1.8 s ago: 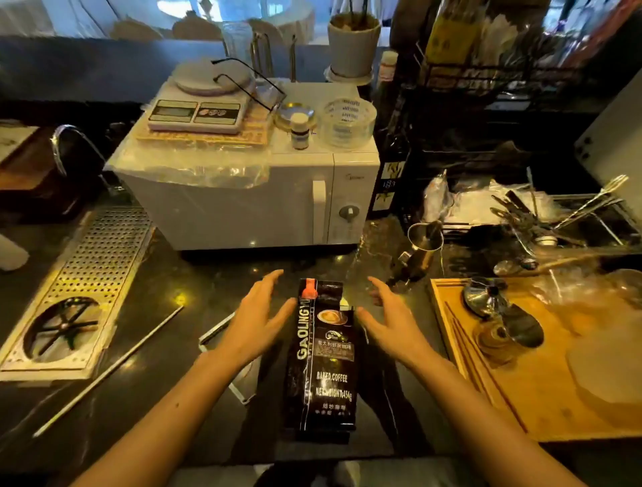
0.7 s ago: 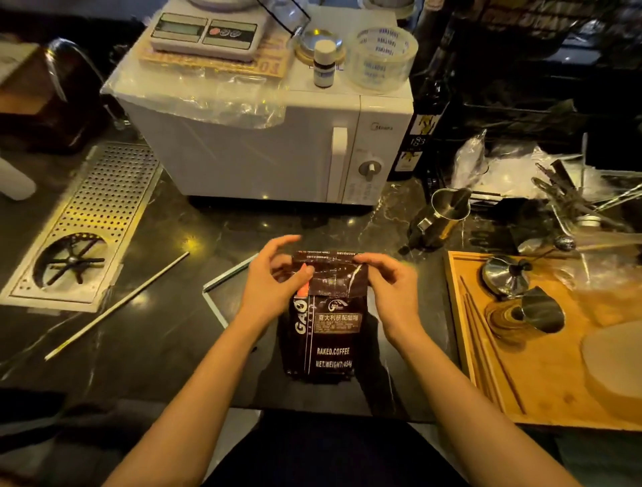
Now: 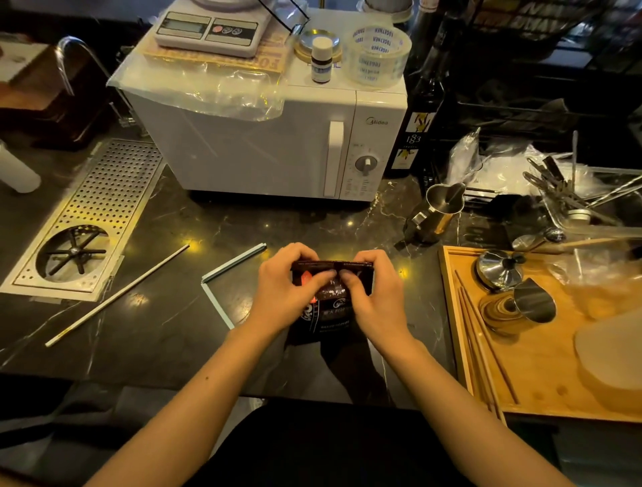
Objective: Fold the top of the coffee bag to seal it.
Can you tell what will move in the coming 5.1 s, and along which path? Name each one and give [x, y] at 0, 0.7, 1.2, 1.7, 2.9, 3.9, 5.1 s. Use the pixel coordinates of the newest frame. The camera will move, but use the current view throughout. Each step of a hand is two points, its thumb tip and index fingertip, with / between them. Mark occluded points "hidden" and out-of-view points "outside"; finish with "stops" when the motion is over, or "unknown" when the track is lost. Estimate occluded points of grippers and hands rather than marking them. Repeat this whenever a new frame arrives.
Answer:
dark brown coffee bag with orange label: [331, 299] [322, 273] [321, 266] [322, 266] [323, 276] [319, 294] [326, 288]
left hand: [328, 270]/[319, 264] [312, 228]/[316, 234] [299, 212]/[310, 227] [315, 210]/[312, 223] [300, 228]/[305, 219] [327, 243]/[326, 238] [310, 231]/[321, 233]
right hand: [346, 272]/[352, 265] [328, 225]/[349, 232] [349, 209]/[347, 221] [342, 204]/[345, 221] [360, 226]/[352, 239] [340, 236]/[335, 241] [353, 236]/[352, 238]

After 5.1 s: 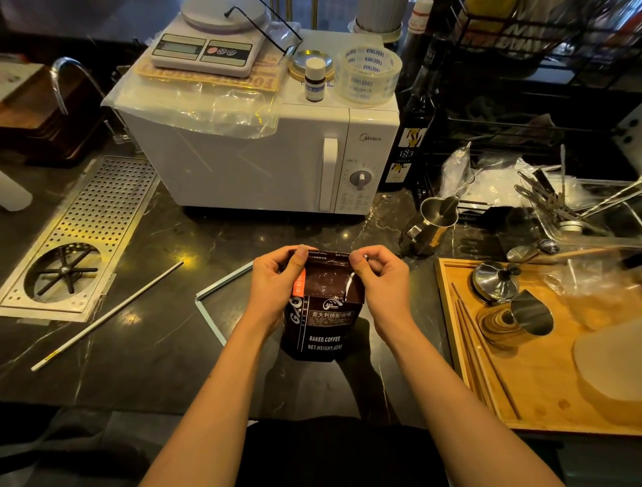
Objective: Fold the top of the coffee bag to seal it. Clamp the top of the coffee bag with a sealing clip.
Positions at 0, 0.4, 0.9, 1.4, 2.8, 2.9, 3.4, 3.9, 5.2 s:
dark brown coffee bag with orange label: [323, 305] [323, 308] [326, 308] [322, 305] [183, 283] [148, 293] [88, 324] [148, 300] [298, 280]
light blue sealing clip: [204, 295] [204, 295] [204, 295] [204, 295] [204, 295] [204, 295] [208, 311] [239, 272] [292, 266]
left hand: [306, 247]/[317, 248] [323, 257]/[325, 251] [330, 255]/[331, 253] [312, 254]/[315, 247] [145, 271]/[130, 253] [112, 280]/[94, 262] [57, 309]/[40, 297] [125, 284]/[108, 271] [285, 248]/[285, 235]
right hand: [350, 251]/[349, 253] [350, 257]/[351, 260] [342, 253]/[338, 256] [350, 254]/[348, 254] [224, 249]/[220, 229] [207, 263]/[206, 246] [193, 310]/[204, 293] [235, 249]/[233, 236] [325, 246]/[325, 234]

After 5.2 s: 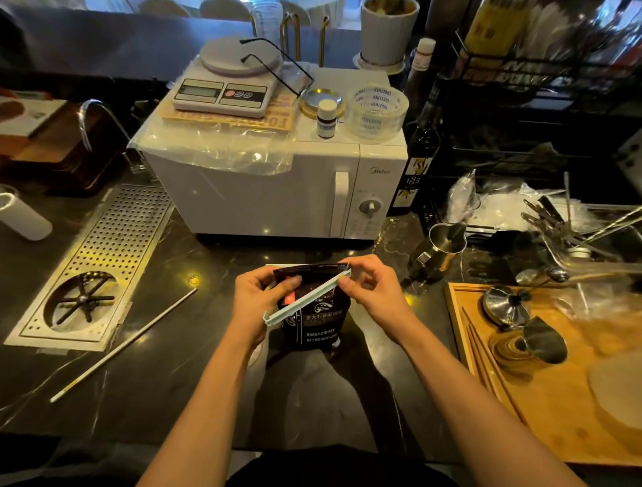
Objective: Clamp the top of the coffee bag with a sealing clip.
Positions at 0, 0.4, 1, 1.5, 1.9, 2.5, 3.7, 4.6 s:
light blue sealing clip: [307, 298] [303, 283] [305, 275] [306, 271] [303, 260] [313, 280] [283, 283] [303, 284]
left hand: [299, 279]/[300, 267] [300, 275]/[277, 256] [303, 284]/[274, 255] [280, 279]/[277, 260] [279, 265]/[276, 262] [290, 285]/[279, 281] [279, 290]/[276, 275] [280, 292]/[277, 280]
right hand: [339, 277]/[338, 265] [337, 273]/[335, 263] [337, 272]/[336, 263] [338, 268]/[337, 261] [336, 257]/[335, 250] [347, 275]/[343, 267] [289, 280]/[282, 264] [323, 279]/[321, 266]

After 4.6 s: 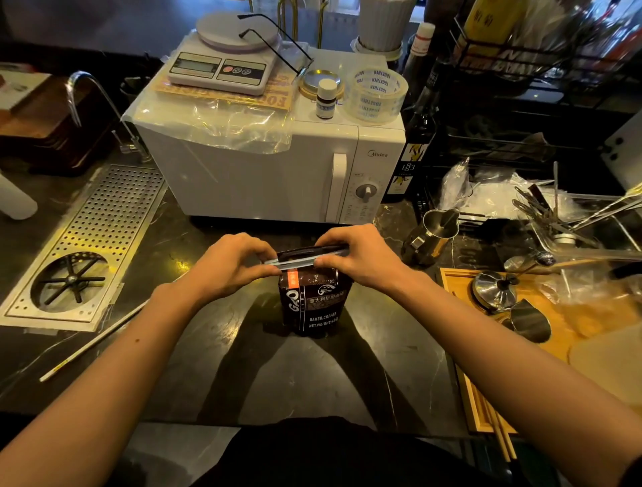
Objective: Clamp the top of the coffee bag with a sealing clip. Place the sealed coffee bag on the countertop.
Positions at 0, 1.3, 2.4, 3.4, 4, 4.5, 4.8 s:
dark brown coffee bag with orange label: [314, 293] [314, 291] [315, 293] [313, 288] [312, 278] [315, 272] [320, 241]
light blue sealing clip: [301, 262] [311, 255] [309, 262] [307, 253] [304, 243] [307, 233] [314, 202]
left hand: [277, 271]/[274, 260] [307, 247]/[306, 244] [305, 271]/[303, 252] [287, 272]/[280, 253] [302, 308]/[273, 261] [304, 300]/[277, 252] [309, 274]/[278, 221]
right hand: [320, 259]/[318, 247] [317, 242]/[315, 242] [326, 260]/[325, 247] [340, 273]/[343, 248] [324, 302]/[343, 261] [322, 299]/[345, 255] [326, 274]/[358, 230]

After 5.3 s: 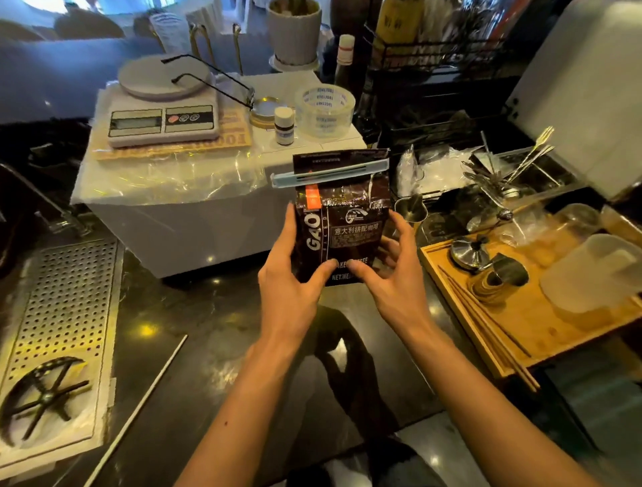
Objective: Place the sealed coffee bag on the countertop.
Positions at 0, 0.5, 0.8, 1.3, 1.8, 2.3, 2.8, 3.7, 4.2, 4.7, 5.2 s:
dark brown coffee bag with orange label: [340, 219] [481, 229] outside hidden hidden hidden hidden hidden hidden hidden hidden
light blue sealing clip: [330, 174] [493, 172] outside hidden hidden hidden hidden hidden hidden hidden hidden
left hand: [334, 264]/[287, 205] [472, 279]/[438, 195] outside outside unknown
right hand: [350, 263]/[383, 211] [480, 283]/[561, 237] outside unknown

